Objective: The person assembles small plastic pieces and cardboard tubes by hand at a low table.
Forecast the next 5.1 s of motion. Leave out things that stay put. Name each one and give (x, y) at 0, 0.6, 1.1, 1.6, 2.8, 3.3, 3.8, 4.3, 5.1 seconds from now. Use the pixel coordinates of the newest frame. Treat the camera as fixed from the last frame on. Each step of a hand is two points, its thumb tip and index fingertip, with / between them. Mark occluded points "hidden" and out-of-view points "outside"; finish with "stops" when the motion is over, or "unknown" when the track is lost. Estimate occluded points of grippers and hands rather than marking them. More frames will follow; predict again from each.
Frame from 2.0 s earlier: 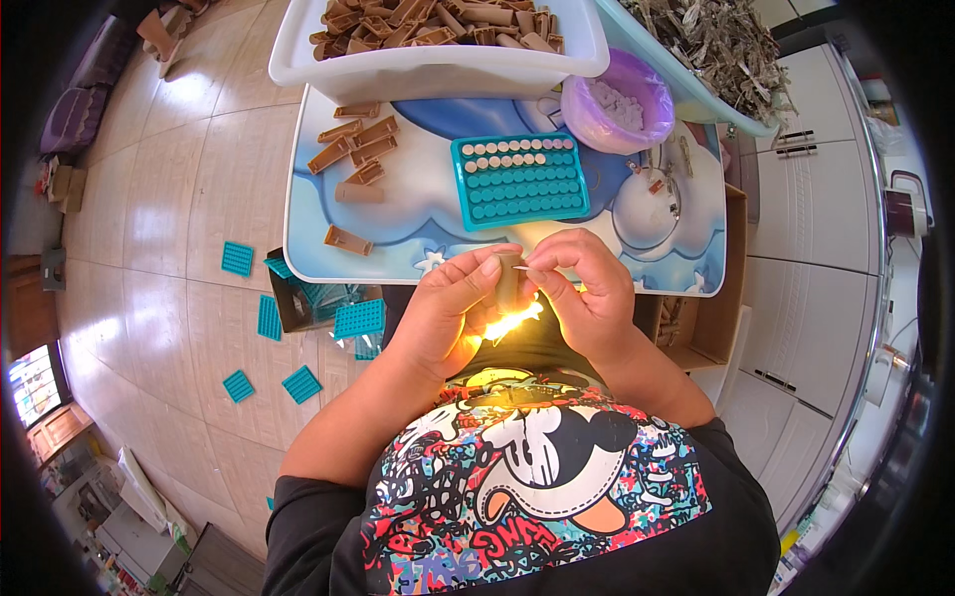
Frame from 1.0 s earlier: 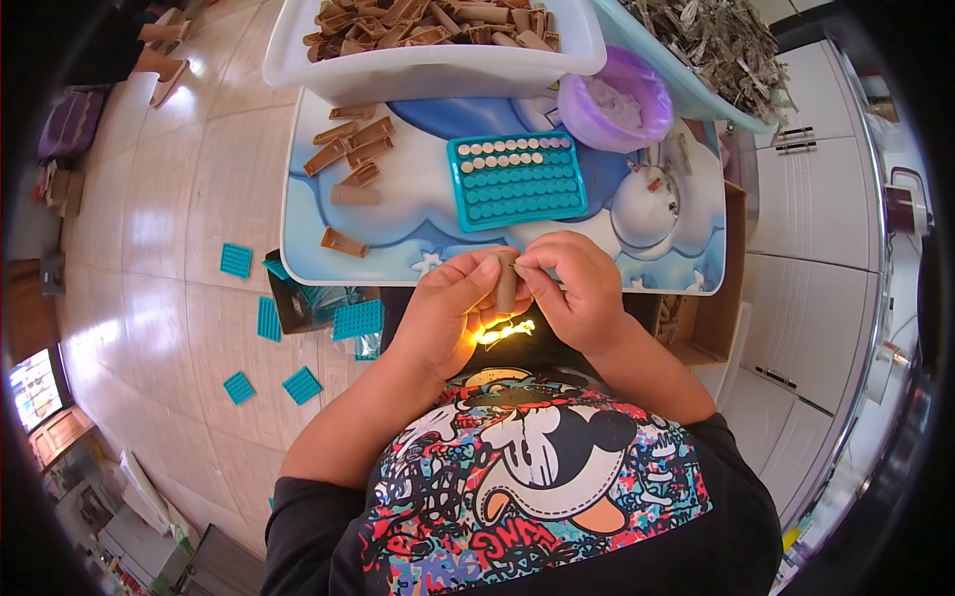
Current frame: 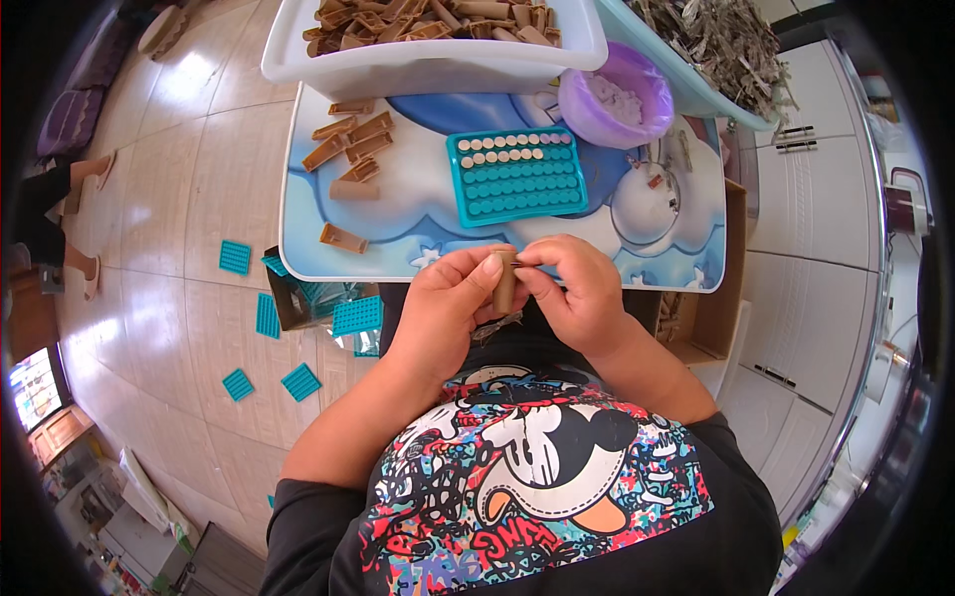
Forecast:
brown cork-shaped LED light: (504, 283) (516, 292) (728, 328) hidden hidden hidden hidden hidden hidden
brown plastic half-shell base: (360, 171) (360, 171) (383, 167) (407, 163) (452, 223) (488, 250) (523, 275) (506, 276) (500, 283)
bundled LED wire string: (655, 180) (655, 180) (655, 180) (655, 180) (663, 186) (670, 216) (527, 348) hidden hidden
left hand: (495, 253)/(518, 255) (502, 263)/(515, 274) (366, 175)/(350, 159) (407, 171)/(402, 156) (451, 218)/(449, 197) (504, 254)/(506, 244) (556, 276)/(557, 258) (535, 281)/(536, 271) (536, 284)/(528, 276)
right hand: (524, 269)/(536, 265) (539, 289)/(533, 252) (734, 307)/(731, 312) (715, 248)/(714, 238) (691, 218)/(702, 210) (683, 230)/(694, 214) (567, 297)/(566, 262) (561, 287)/(561, 258) (558, 299)/(557, 283)

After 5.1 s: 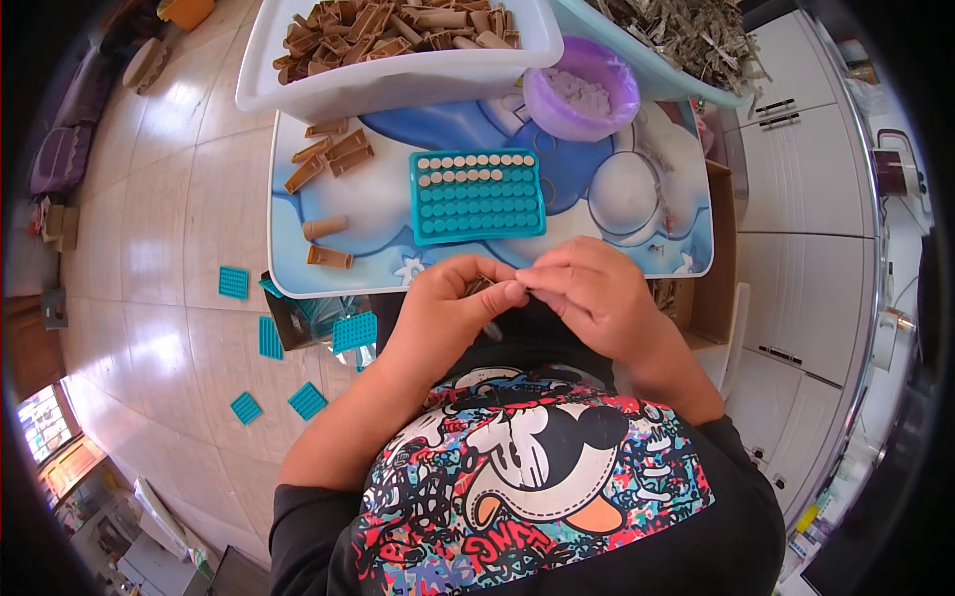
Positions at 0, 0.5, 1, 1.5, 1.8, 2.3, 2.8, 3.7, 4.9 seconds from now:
brown plastic half-shell base: (477, 286) (469, 281) (493, 289) (495, 298) (486, 272) (479, 256) (465, 259) (473, 271) (468, 258)
bundled LED wire string: hidden (482, 315) (479, 351) hidden hidden hidden (505, 321) (474, 341) (480, 324)
left hand: (514, 284)/(507, 278) (468, 254)/(497, 259) (458, 246)/(498, 233) (483, 267)/(495, 237) (473, 262)/(481, 237) (462, 253)/(456, 237) (448, 243)/(444, 232) (460, 254)/(464, 235) (455, 246)/(460, 230)
right hand: (537, 296)/(532, 281) (541, 270)/(553, 263) (506, 268)/(518, 259) (505, 271)/(511, 265) (499, 290)/(504, 275) (466, 322)/(491, 243) (512, 293)/(507, 257) (488, 290)/(486, 274) (478, 250)/(482, 240)

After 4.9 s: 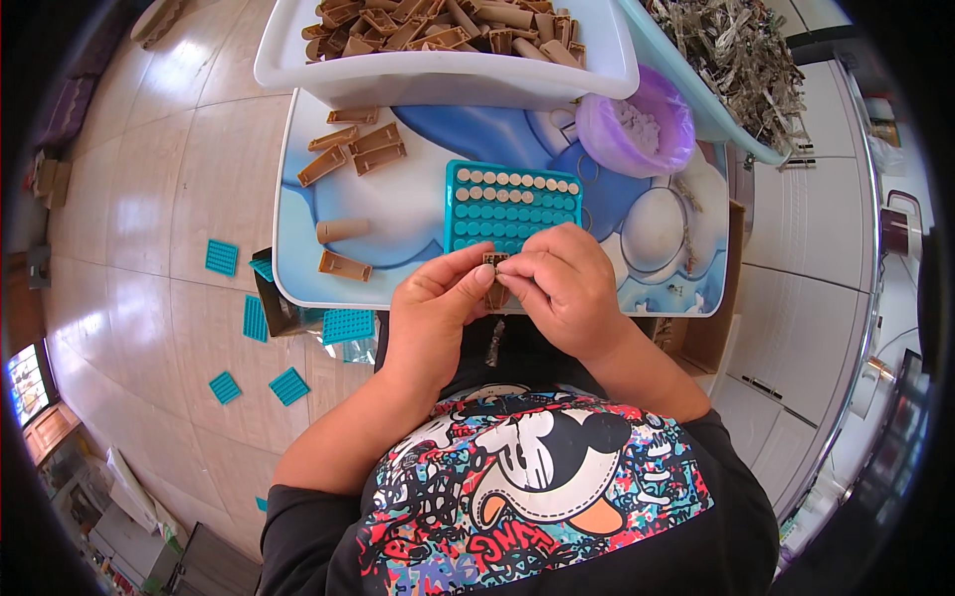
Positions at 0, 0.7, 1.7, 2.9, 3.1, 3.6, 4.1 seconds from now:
brown plastic half-shell base: (495, 280) (494, 279) (493, 281) (460, 302) (483, 300) (500, 307) (498, 311)
brown plastic half-shell cover: (345, 267) (345, 267) (345, 267) (438, 242) (512, 272) (528, 295) (507, 309)
bundled LED wire string: (494, 344) (483, 348) (485, 347) (464, 369) (485, 376) (495, 382) (498, 383)
left hand: (485, 267)/(488, 248) (482, 264)/(488, 247) (482, 266)/(488, 249) (455, 278)/(467, 262) (475, 273)/(489, 260) (500, 283)/(509, 268) (462, 267)/(508, 262)
right hand: (510, 276)/(519, 267) (522, 251)/(532, 242) (510, 266)/(522, 257) (442, 266)/(416, 218) (509, 296)/(512, 228) (517, 334)/(534, 255) (500, 350)/(510, 274)

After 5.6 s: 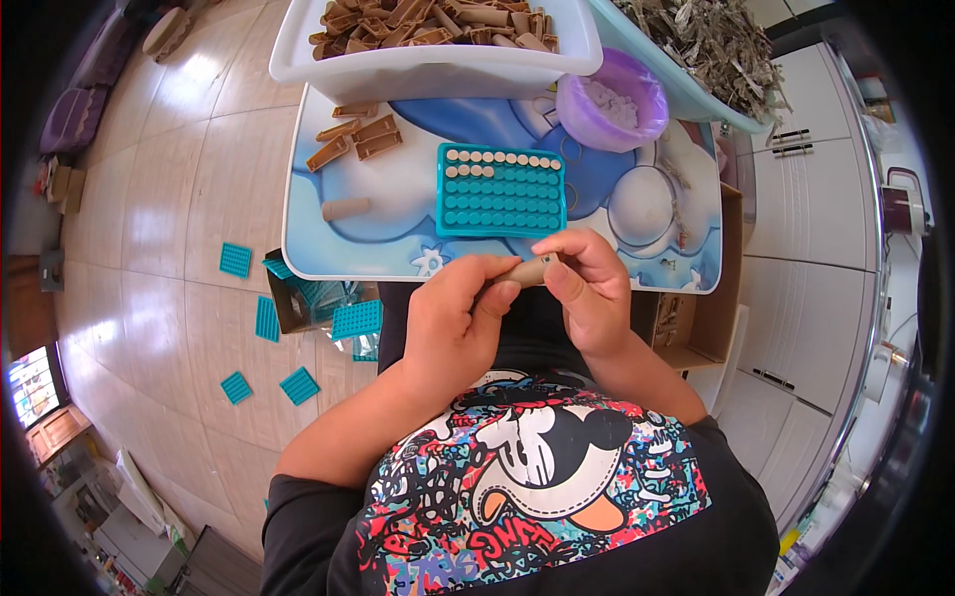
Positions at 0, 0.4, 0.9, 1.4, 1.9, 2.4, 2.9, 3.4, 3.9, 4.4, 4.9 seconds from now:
brown plastic half-shell base: (525, 277) (515, 285) (519, 275) (507, 284) (503, 273) (502, 273) (504, 274) (506, 275) (506, 278) (523, 300) (569, 403)
brown plastic half-shell cover: (530, 271) (519, 280) (524, 272) (510, 283) (504, 272) (503, 272) (505, 272) (507, 274) (507, 276) (524, 298) (568, 403)
bundled LED wire string: hidden (473, 348) (483, 344) (486, 345) (500, 339) (501, 344) (505, 345) (498, 348) (496, 349) (480, 362) (645, 377)
small clear plastic tab: hidden hidden hidden (630, 98) (587, 164) (523, 258) (524, 262) (524, 262) (521, 264) hidden hidden
left hand: (513, 285)/(510, 268) (508, 268)/(529, 266) (511, 265)/(528, 257) (507, 258)/(523, 254) (489, 245)/(516, 242) (487, 246)/(515, 242) (496, 243)/(523, 243) (497, 247)/(521, 245) (495, 249)/(516, 249) (516, 254)/(529, 270) (366, 140)/(360, 121)
right hand: (549, 272)/(538, 250) (563, 228)/(564, 204) (573, 81)/(562, 82) (636, 94)/(633, 80) (566, 216)/(560, 193) (536, 262)/(540, 250) (530, 271)/(537, 248) (535, 268)/(543, 260) (533, 267)/(542, 262) (545, 288)/(544, 260) (557, 382)/(536, 384)

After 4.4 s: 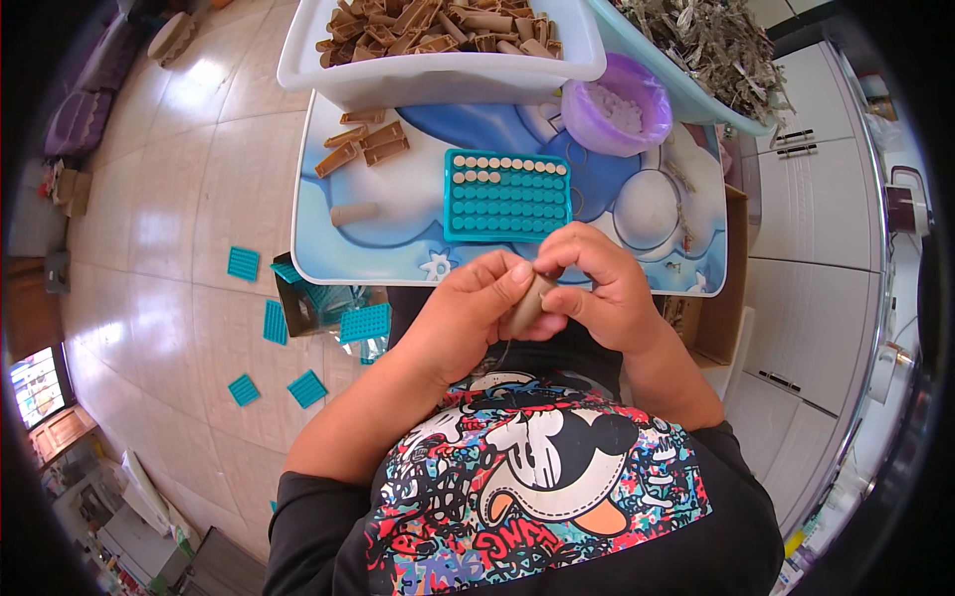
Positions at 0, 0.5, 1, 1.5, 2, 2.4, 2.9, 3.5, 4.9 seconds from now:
brown plastic half-shell base: (528, 304) (574, 406) (591, 389) (738, 323) hidden hidden hidden hidden hidden
brown plastic half-shell cover: (530, 302) (574, 406) (591, 389) (738, 323) hidden hidden hidden hidden hidden
bundled LED wire string: (486, 365) (650, 379) (664, 395) (764, 313) hidden hidden hidden hidden hidden
left hand: (522, 259)/(534, 274) (373, 147)/(366, 128) (383, 206)/(355, 153) (388, 72)/(363, 22) (434, 7)/outside (372, 33)/(376, 18) (408, 14)/(418, 14) (445, 8)/(434, 5) (481, 55)/(483, 52)
right hand: (550, 293)/(549, 264) (562, 384)/(542, 387) (595, 406)/(577, 395) (738, 326)/(735, 314) (682, 342)/(687, 337) (670, 331)/(678, 320) (676, 321)/(679, 315) (673, 318)/(677, 312) (528, 43)/(522, 37)

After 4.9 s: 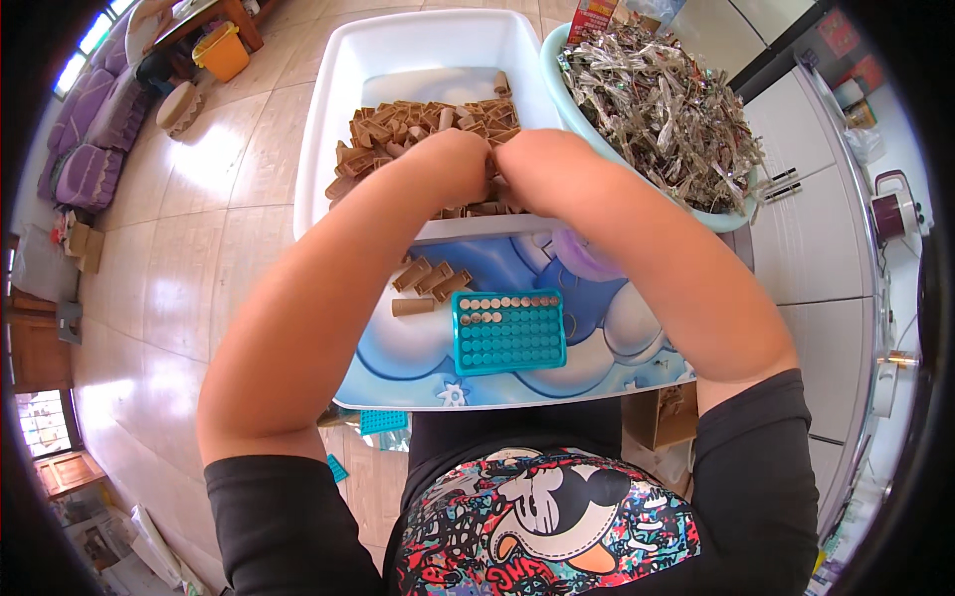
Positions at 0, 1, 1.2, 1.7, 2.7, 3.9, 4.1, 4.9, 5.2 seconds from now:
handful of brown plastic shells: hidden (384, 334) (403, 304) (394, 325) stops
brown plastic half-shell: hidden hidden hidden hidden hidden (480, 388) (472, 391) (520, 405) (490, 409)
brown plastic half-shell: hidden hidden hidden hidden hidden (469, 412) (465, 402) (345, 351) (368, 369)
left hand: (477, 188)/(479, 181) (386, 346)/(383, 326) (407, 319)/(402, 298) (354, 327)/(338, 286) (396, 172)/(388, 161) (462, 394)/(461, 362) (460, 390)/(465, 360) (337, 349)/(336, 318) (358, 359)/(366, 336)
right hand: (519, 176)/(513, 168) (520, 156)/(514, 148) (520, 167)/(513, 162) (542, 178)/(519, 185) (399, 327)/(393, 317) (469, 382)/(469, 356) (475, 414)/(475, 363) (531, 435)/(510, 371) (502, 434)/(479, 378)

